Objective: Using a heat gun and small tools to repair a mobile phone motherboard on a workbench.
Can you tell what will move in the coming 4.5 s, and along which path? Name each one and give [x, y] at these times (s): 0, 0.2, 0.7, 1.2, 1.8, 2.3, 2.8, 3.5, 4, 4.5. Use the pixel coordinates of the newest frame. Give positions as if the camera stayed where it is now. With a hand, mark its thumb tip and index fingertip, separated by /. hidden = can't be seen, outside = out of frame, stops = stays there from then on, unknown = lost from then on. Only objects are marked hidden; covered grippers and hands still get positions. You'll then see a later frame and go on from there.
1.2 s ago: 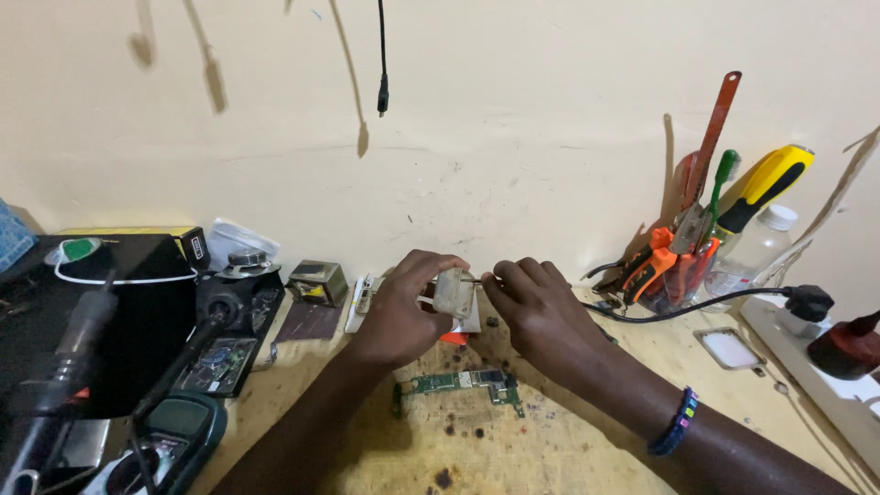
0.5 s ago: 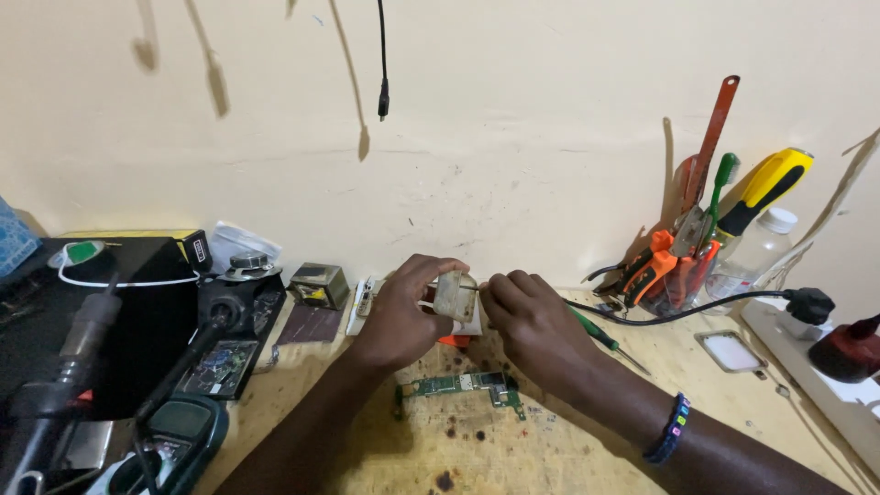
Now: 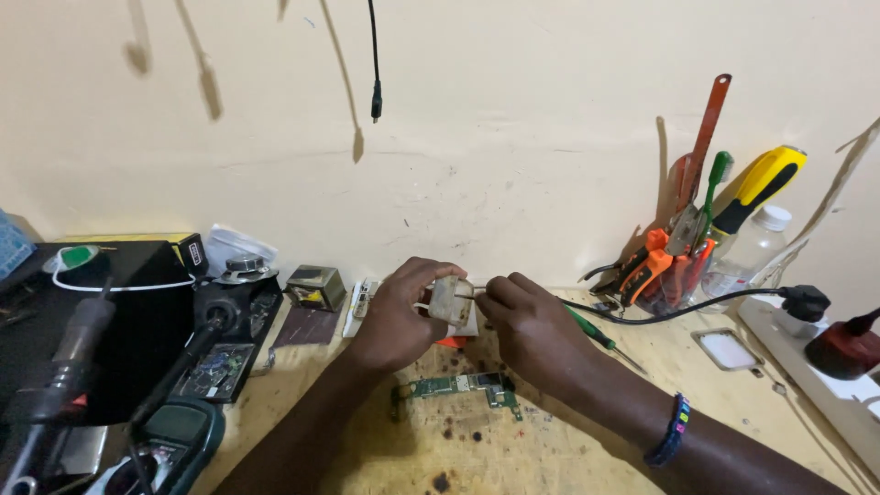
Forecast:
left hand: [445, 321]/[465, 270] [449, 322]/[466, 269] [449, 320]/[464, 269] [445, 322]/[465, 270] [438, 318]/[459, 266] [439, 320]/[450, 251] [454, 327]/[459, 261] [439, 320]/[446, 262] [442, 316]/[450, 256] [446, 316]/[453, 247]
right hand: [485, 308]/[491, 313] [489, 306]/[495, 312] [492, 308]/[487, 306] [498, 302]/[491, 307] [495, 307]/[488, 309] [500, 299]/[480, 290] [501, 298]/[480, 293] [493, 306]/[479, 300] [486, 312]/[481, 311] [487, 311]/[481, 310]

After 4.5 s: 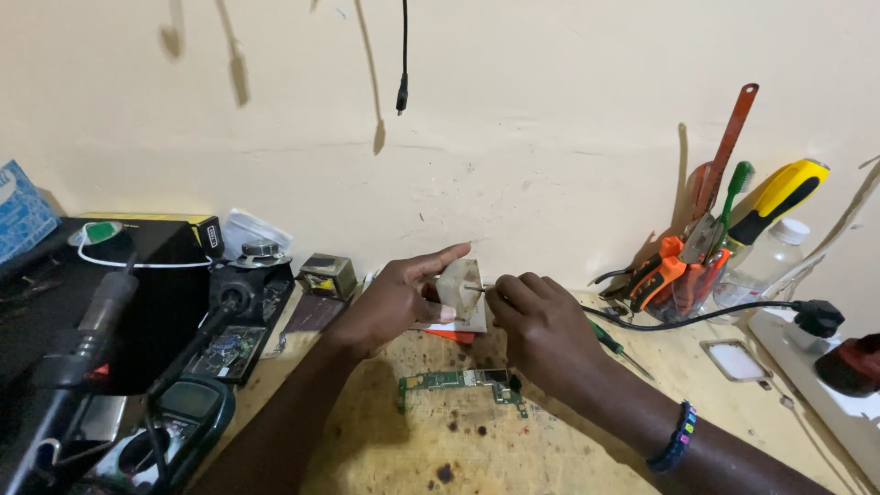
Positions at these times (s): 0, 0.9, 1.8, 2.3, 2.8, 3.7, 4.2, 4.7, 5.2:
small translucent plastic flux container: [459, 287] [463, 290] [464, 285] [497, 287] [542, 314] [539, 317] hidden hidden hidden
thin metal hand tool: [485, 289] [484, 295] [490, 297] [525, 277] [540, 291] [534, 277] [508, 272] stops
green phone motherboard: [461, 380] [461, 380] [461, 380] [461, 380] [461, 380] [472, 335] [462, 294] [471, 299] [472, 300]
left hand: [458, 312]/[468, 244] [460, 319]/[472, 251] [456, 318]/[467, 256] [499, 322]/[494, 255] [471, 330]/[479, 328] [478, 338]/[475, 329] [472, 291]/[468, 281] [479, 296]/[478, 274] [484, 297]/[489, 276]
right hand: [499, 310]/[493, 309] [509, 315]/[498, 318] [521, 303]/[496, 294] [495, 319]/[498, 251] [548, 342]/[537, 295] [528, 283]/[520, 269] [529, 282]/[512, 268] [520, 282]/[508, 271] [520, 286]/[509, 265]

